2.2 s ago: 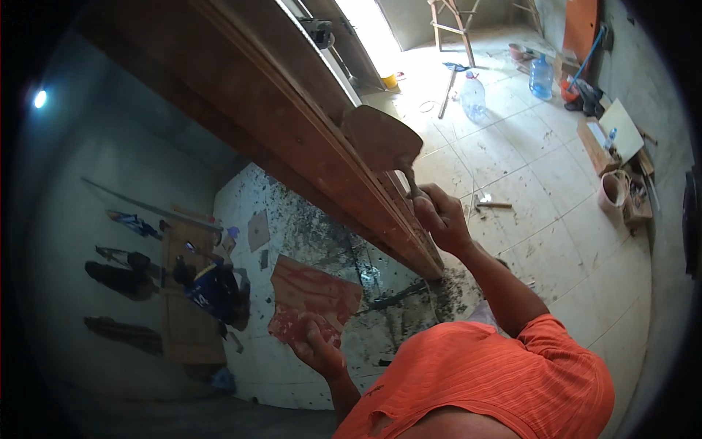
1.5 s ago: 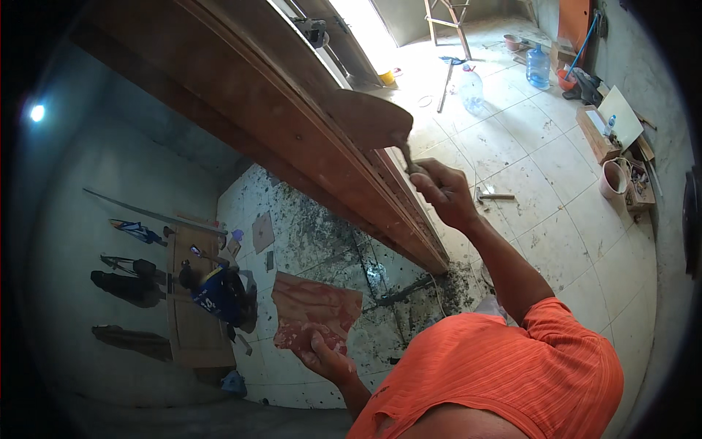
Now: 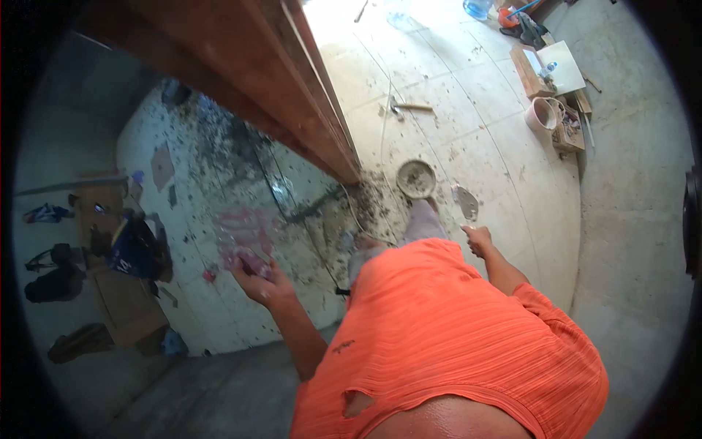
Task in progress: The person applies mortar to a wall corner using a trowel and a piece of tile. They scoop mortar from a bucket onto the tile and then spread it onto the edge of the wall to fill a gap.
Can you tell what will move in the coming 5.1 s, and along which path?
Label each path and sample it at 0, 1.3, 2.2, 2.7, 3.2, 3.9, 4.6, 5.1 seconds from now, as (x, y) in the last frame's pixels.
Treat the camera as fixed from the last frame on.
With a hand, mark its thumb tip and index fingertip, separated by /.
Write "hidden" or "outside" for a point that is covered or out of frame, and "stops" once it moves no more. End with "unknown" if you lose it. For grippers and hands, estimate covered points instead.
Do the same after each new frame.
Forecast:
metal trowel: (466, 205) (586, 157) (609, 197) (606, 167) (616, 155) (616, 147) (606, 152) (591, 164)
red patterned broken tile piece: (246, 238) (629, 293) (633, 347) (640, 290) (657, 218) (660, 175) (649, 188) (626, 254)
left hand: (233, 261)/(235, 252) (631, 316)/(625, 309) (629, 359)/(633, 355) (643, 305)/(636, 305) (661, 233)/(658, 232) (665, 189)/(661, 188) (655, 198)/(650, 199) (632, 262)/(627, 262)
right hand: (460, 225)/(468, 236) (588, 169)/(586, 175) (613, 218)/(614, 215) (613, 191)/(614, 190) (620, 172)/(622, 173) (620, 162)/(619, 164) (610, 163)/(609, 166) (596, 172)/(595, 171)

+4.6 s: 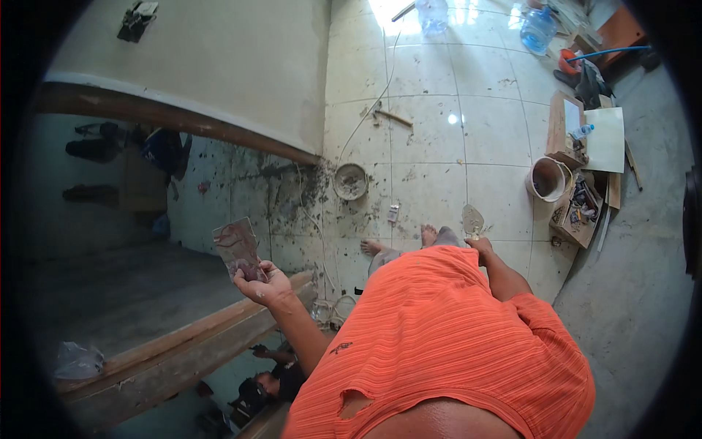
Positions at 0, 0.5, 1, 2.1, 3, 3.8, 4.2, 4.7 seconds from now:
metal trowel: (473, 222) (399, 216) (298, 204) (311, 182) (293, 170) (192, 163) (157, 146) (165, 157)
red patterned broken tile piece: (238, 248) (208, 278) (203, 266) (276, 225) (257, 209) (142, 190) (138, 188) (132, 175)
left hand: (238, 270)/(234, 262) (208, 291)/(208, 286) (199, 275)/(202, 273) (268, 228)/(272, 230) (249, 212)/(252, 215) (137, 202)/(139, 193) (133, 196)/(136, 189) (127, 182)/(129, 176)
right hand: (463, 239)/(470, 244) (398, 229)/(406, 230) (301, 210)/(309, 217) (312, 181)/(314, 181) (296, 172)/(302, 170) (199, 171)/(195, 163) (161, 158)/(167, 170) (168, 163)/(173, 173)

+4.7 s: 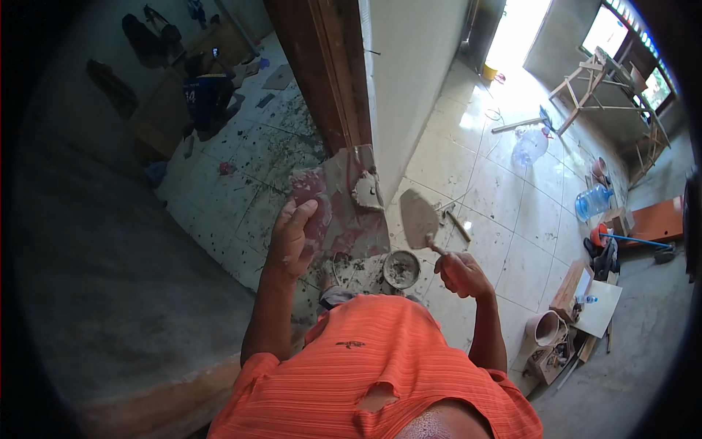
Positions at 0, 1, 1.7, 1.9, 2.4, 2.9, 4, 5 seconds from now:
metal trowel: (420, 223) (328, 89) (326, 62) (329, 60) (338, 92) (297, 126) (346, 34) (337, 110)
red patterned broken tile piece: (342, 205) (244, 146) (237, 151) (239, 151) (238, 145) (244, 123) (251, 130) (249, 137)
left hand: (313, 208)/(319, 192) (227, 144)/(236, 142) (217, 158)/(224, 148) (220, 156)/(227, 148) (221, 149)/(227, 140) (228, 132)/(235, 121) (230, 136)/(234, 125) (229, 142)/(233, 132)
right hand: (447, 254)/(438, 271) (316, 130)/(323, 119) (320, 99)/(325, 96) (316, 104)/(321, 100) (324, 139)/(332, 130) (317, 147)/(316, 131) (329, 79)/(332, 75) (328, 151)/(337, 145)

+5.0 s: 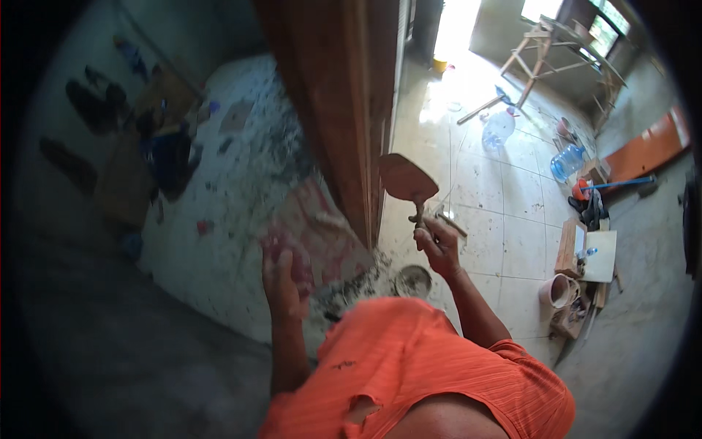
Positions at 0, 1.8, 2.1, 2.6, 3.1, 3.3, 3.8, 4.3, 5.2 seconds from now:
metal trowel: (410, 182) (434, 40) (437, 94) (410, 198) (415, 231) (399, 244) (449, 63) (449, 21) (441, 73)
red patterned broken tile piece: (316, 238) (333, 230) (347, 233) (346, 247) (319, 238) (312, 221) (319, 237) (294, 221) (328, 217)
left hand: (292, 252)/(284, 232) (305, 248)/(306, 227) (321, 250)/(317, 225) (318, 248)/(319, 228) (292, 237)/(297, 218) (292, 236)/(292, 216) (291, 262)/(296, 250) (264, 244)/(268, 229) (300, 236)/(295, 216)
right hand: (416, 235)/(418, 224) (437, 114)/(425, 110) (444, 157)/(437, 146) (447, 238)/(432, 245) (447, 262)/(444, 267) (429, 259)/(436, 253) (435, 155)/(435, 133) (446, 97)/(434, 90) (453, 137)/(446, 132)

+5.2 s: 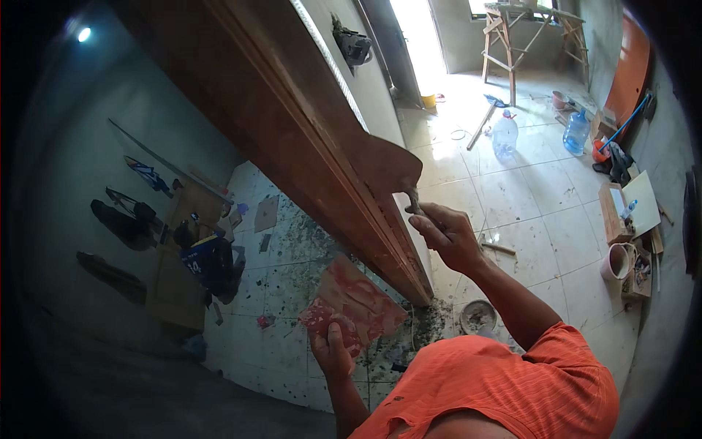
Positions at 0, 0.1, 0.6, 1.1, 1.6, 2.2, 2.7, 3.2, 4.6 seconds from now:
metal trowel: (389, 168) (397, 174) (439, 208) (396, 127) (397, 97) (394, 80) (402, 158) (429, 201) (416, 221)
red patterned broken tile piece: (350, 306) (355, 303) (375, 308) (363, 325) (357, 330) (350, 335) (355, 331) (376, 317) (334, 335)
left hand: (332, 326)/(325, 313) (337, 324)/(330, 310) (358, 329)/(349, 313) (348, 347)/(339, 332) (340, 354)/(334, 340) (336, 356)/(325, 342) (338, 353)/(327, 339) (362, 339)/(347, 324) (319, 356)/(308, 340)
right hand: (416, 220)/(414, 213) (423, 223)/(421, 216) (465, 252)/(461, 245) (421, 208)/(421, 185) (439, 184)/(428, 172) (442, 167)/(426, 163) (433, 221)/(427, 217) (454, 246)/(451, 241) (420, 252)/(426, 245)

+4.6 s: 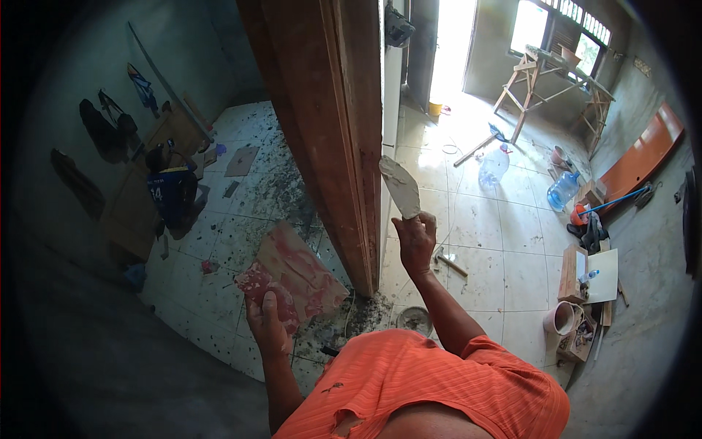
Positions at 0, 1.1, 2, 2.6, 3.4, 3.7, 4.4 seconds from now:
metal trowel: (403, 191) (428, 135) (336, 292) (386, 261) (396, 237) (385, 195) (390, 178)
red patterned broken tile piece: (291, 278) (282, 287) (306, 296) (288, 275) (330, 278) (318, 281) (315, 269)
left hand: (270, 296)/(262, 277) (263, 302)/(259, 286) (287, 299)/(286, 283) (272, 289)/(268, 274) (313, 300)/(311, 283) (304, 300)/(304, 284) (300, 287)/(299, 273)
right hand: (397, 222)/(405, 217) (398, 189)/(399, 183) (371, 283)/(383, 296) (409, 290)/(410, 282) (409, 260)/(410, 250) (397, 237)/(397, 227) (394, 226)/(387, 219)

